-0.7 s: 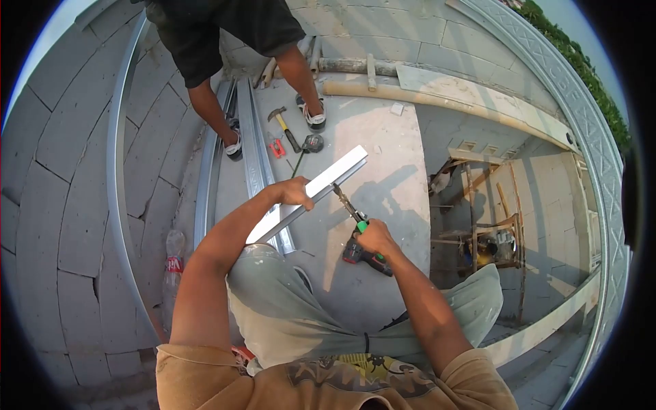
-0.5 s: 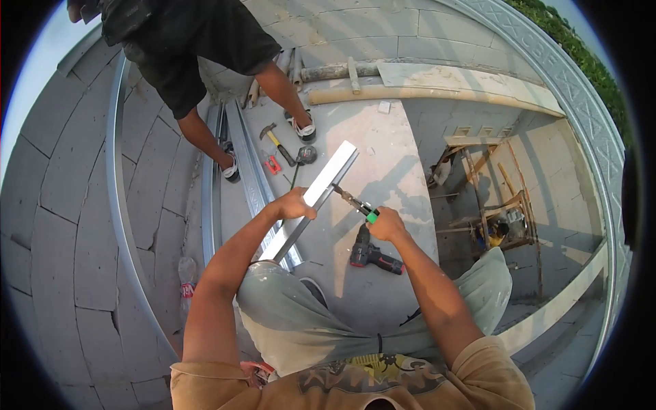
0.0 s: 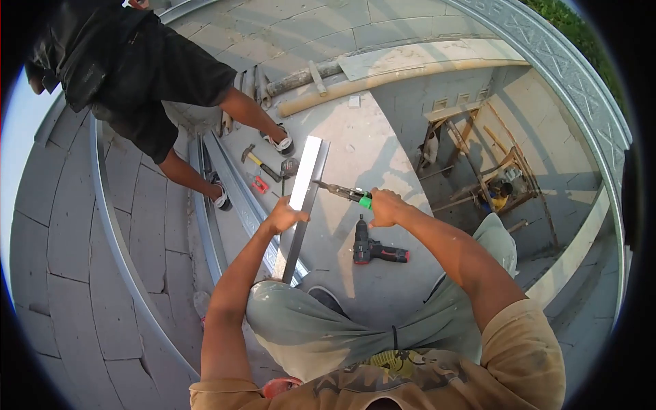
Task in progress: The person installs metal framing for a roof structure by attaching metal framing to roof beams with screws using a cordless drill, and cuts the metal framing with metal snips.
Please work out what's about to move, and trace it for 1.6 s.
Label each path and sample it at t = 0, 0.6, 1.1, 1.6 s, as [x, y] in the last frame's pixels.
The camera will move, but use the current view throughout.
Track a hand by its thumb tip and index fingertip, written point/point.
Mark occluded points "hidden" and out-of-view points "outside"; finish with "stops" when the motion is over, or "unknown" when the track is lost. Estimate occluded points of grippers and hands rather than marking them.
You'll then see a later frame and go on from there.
short silver metal channel: [299, 208] [298, 207] [295, 212] [272, 211]
green-handled metal snips: [361, 198] [360, 196] [354, 206] [333, 216]
left hand: [306, 217]/[306, 208] [306, 219]/[305, 209] [301, 226]/[299, 209] [282, 226]/[279, 212]
right hand: [374, 223]/[377, 200] [381, 209]/[378, 198] [364, 220]/[371, 212] [348, 237]/[353, 235]

